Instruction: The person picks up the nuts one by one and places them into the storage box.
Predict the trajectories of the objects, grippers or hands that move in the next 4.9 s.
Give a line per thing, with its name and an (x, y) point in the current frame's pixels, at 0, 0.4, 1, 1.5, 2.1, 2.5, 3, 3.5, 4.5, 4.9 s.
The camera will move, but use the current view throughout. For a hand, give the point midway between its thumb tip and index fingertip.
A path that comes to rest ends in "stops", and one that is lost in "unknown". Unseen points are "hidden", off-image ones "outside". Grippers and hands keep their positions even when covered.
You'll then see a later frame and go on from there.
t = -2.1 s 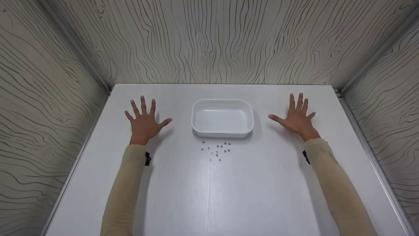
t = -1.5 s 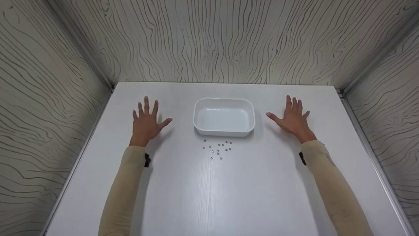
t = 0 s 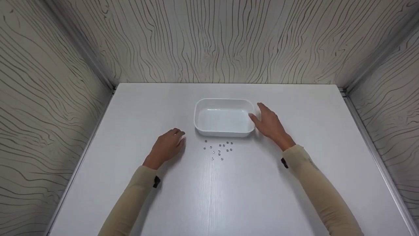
left hand: (189, 142) (194, 149) (205, 155) (206, 154) (208, 155) (208, 157) (208, 159) (206, 159) (207, 157) (211, 153)

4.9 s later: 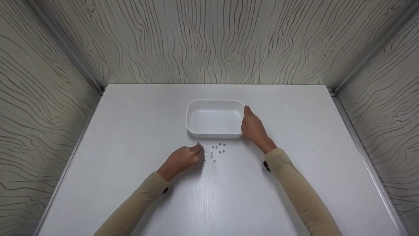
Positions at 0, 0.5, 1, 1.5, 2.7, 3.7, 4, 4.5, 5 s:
small metal nut: hidden hidden hidden (212, 128) (209, 118) (209, 114) (209, 114) (216, 118) (216, 118)
left hand: (204, 155) (210, 153) (212, 145) (216, 136) (214, 122) (212, 118) (212, 117) (212, 116) (213, 120)

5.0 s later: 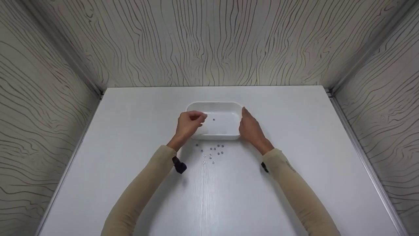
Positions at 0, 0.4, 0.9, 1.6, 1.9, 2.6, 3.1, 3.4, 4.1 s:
left hand: (211, 122) (213, 129) (208, 141) (205, 153) (204, 153) (200, 152) (199, 155) (200, 154) (202, 152)

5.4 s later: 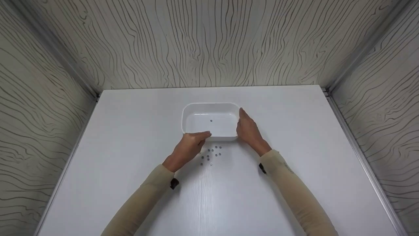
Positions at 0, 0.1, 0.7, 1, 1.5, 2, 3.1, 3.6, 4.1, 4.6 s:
small metal nut: (210, 134) (210, 132) (204, 122) (204, 119) (203, 120) (203, 120) hidden (209, 121) stops
left hand: (213, 142) (213, 140) (210, 127) (209, 125) (207, 124) (207, 124) (215, 132) (213, 148) (208, 158) (207, 167)

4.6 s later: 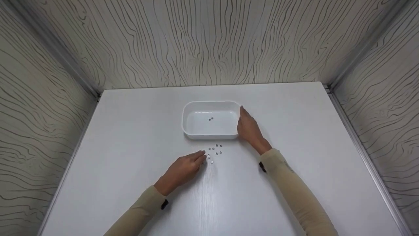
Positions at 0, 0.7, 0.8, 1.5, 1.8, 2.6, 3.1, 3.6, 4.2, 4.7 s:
small metal nut: hidden hidden hidden hidden hidden (207, 156) (213, 150) (211, 138) (206, 126) (205, 121)
left hand: (208, 165) (206, 170) (206, 170) (205, 172) (206, 171) (208, 165) (215, 159) (215, 145) (211, 132) (209, 125)

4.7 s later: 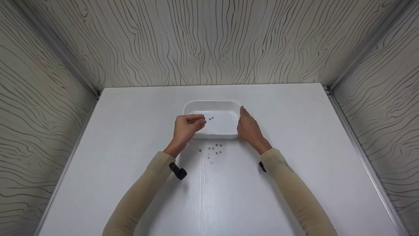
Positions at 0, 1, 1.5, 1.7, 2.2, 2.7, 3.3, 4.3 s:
left hand: (209, 125) (206, 120) (205, 120) (206, 119) (207, 123) (211, 135) (208, 158) (204, 159)

